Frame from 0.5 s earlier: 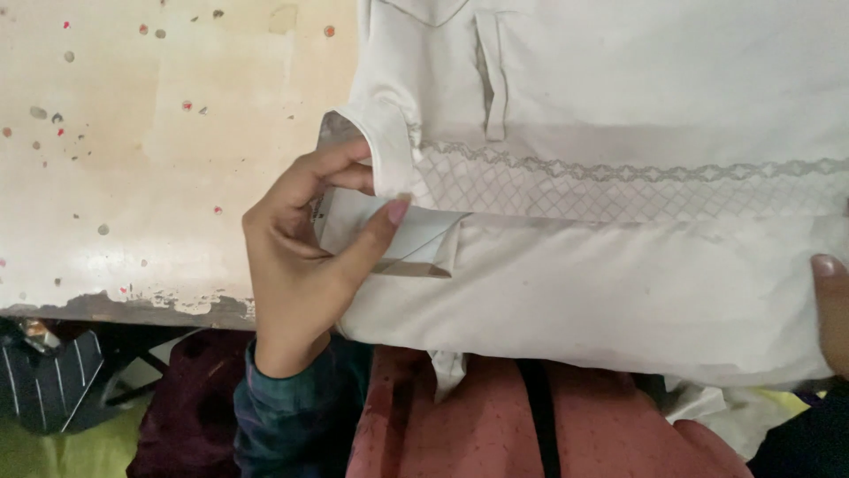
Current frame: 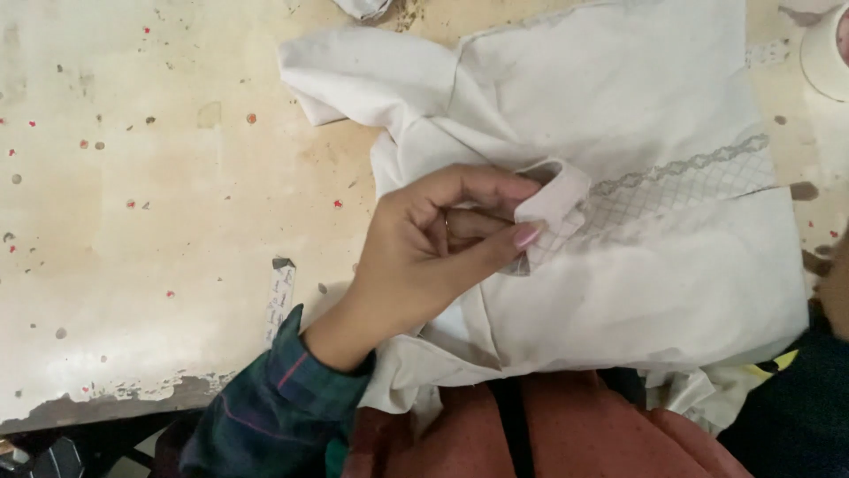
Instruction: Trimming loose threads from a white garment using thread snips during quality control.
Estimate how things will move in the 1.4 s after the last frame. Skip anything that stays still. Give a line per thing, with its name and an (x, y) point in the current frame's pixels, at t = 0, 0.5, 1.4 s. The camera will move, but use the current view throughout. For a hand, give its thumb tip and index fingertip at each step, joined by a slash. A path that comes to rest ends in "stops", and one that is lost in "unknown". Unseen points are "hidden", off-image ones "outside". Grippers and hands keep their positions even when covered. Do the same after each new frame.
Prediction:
white garment with grey embroidery: (584, 199) (559, 186) (571, 168)
black thread snips: hidden (777, 191) (627, 307)
left hand: (526, 239)/(531, 193) (505, 233)/(493, 195) (506, 301)/(503, 313)

